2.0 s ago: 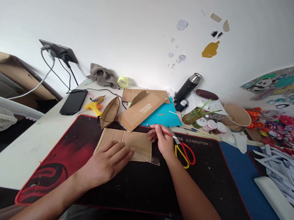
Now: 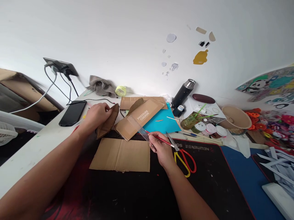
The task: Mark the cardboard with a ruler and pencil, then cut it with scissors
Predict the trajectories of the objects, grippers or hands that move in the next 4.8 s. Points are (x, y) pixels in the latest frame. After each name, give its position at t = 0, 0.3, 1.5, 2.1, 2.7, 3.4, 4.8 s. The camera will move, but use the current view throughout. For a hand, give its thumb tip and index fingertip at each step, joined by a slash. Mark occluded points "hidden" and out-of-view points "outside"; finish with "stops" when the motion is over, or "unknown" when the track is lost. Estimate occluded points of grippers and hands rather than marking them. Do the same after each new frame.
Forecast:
boat-shaped cardboard hull: (108, 122) (109, 116) (136, 143) (136, 146) stops
clear plastic ruler: (140, 129) (140, 128) (134, 132) (134, 133) stops
red pencil: (161, 139) (161, 139) (158, 143) (157, 144) stops
left hand: (111, 110)/(109, 111) (105, 107)/(102, 106) (133, 135)/(133, 133) (134, 139)/(132, 137) stops
right hand: (149, 134)/(149, 136) (151, 134)/(150, 136) (146, 138)/(145, 139) (145, 139)/(144, 140) stops

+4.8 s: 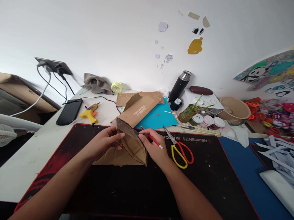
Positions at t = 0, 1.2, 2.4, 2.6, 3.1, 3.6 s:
boat-shaped cardboard hull: (132, 142) (131, 142) (126, 133) (121, 127) (103, 117) (100, 118)
clear plastic ruler: (129, 130) (128, 130) (141, 118) (143, 119) (132, 126) (132, 131)
red pencil: (152, 138) (152, 139) (162, 132) (163, 133) (157, 136) (154, 137)
left hand: (129, 135)/(128, 133) (127, 135)/(127, 133) (119, 127)/(121, 125) (114, 123)/(115, 121) (102, 116)/(101, 112) (99, 118)/(96, 113)
right hand: (140, 134)/(139, 136) (140, 134)/(138, 136) (151, 125)/(149, 127) (152, 125)/(149, 127) (145, 130)/(144, 132) (143, 132)/(142, 135)

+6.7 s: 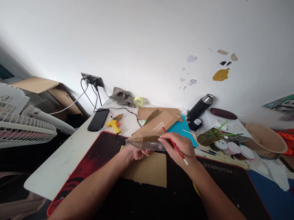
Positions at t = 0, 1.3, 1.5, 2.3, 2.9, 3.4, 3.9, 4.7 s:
boat-shaped cardboard hull: (143, 142) hidden hidden (143, 142) (143, 142) (142, 143) (123, 113) (133, 119)
clear plastic ruler: (145, 145) (145, 144) (145, 144) (145, 144) (145, 144) (146, 145) (169, 154) (165, 155)
red pencil: (175, 146) (175, 144) (175, 144) (174, 141) (174, 141) (178, 143) (193, 162) (188, 165)
right hand: (160, 137)/(160, 141) (160, 137)/(160, 140) (160, 136)/(160, 139) (160, 135)/(160, 138) (160, 136)/(160, 139) (163, 136)/(162, 140) (180, 151)/(177, 157) (177, 154)/(175, 159)

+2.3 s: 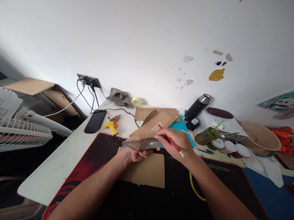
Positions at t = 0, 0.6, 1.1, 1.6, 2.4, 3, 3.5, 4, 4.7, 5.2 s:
boat-shaped cardboard hull: (141, 143) (141, 143) (140, 144) (121, 114) (129, 119) stops
clear plastic ruler: (142, 145) (142, 145) (143, 147) (167, 154) (163, 155) (154, 158) (153, 163) stops
red pencil: (171, 141) (172, 141) (175, 143) (190, 162) (185, 165) (180, 161) (173, 161) (170, 166) stops
creased rectangular cardboard sheet: (141, 168) (141, 168) (141, 168) (141, 168) (141, 167) (133, 165) (128, 163) stops
left hand: (151, 139)/(157, 141) (152, 138)/(158, 142) (152, 135)/(156, 142) (120, 112)/(112, 100) (147, 170)/(149, 162) (139, 182)/(144, 174) (143, 183)/(150, 171) (146, 186)/(152, 171) (148, 186)/(151, 171) (152, 184)/(152, 170)
right hand: (157, 136)/(157, 139) (157, 136)/(157, 139) (160, 136)/(159, 140) (177, 151)/(174, 157) (174, 155)/(172, 160) (168, 155)/(167, 158) (163, 158)/(161, 158) (159, 167)/(158, 159) (161, 165)/(159, 158) (161, 164)/(159, 157)

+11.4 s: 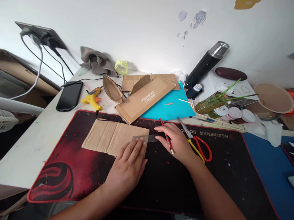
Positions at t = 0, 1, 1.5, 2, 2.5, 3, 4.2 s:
red pencil: (166, 136) (167, 136) (167, 136) (167, 137) (172, 135) (170, 136) (169, 136)
right hand: (157, 135)/(154, 131) (157, 134)/(154, 130) (158, 134)/(154, 130) (159, 133)/(155, 130) (163, 129)/(159, 129) (161, 130)/(157, 130) (160, 130)/(156, 131)

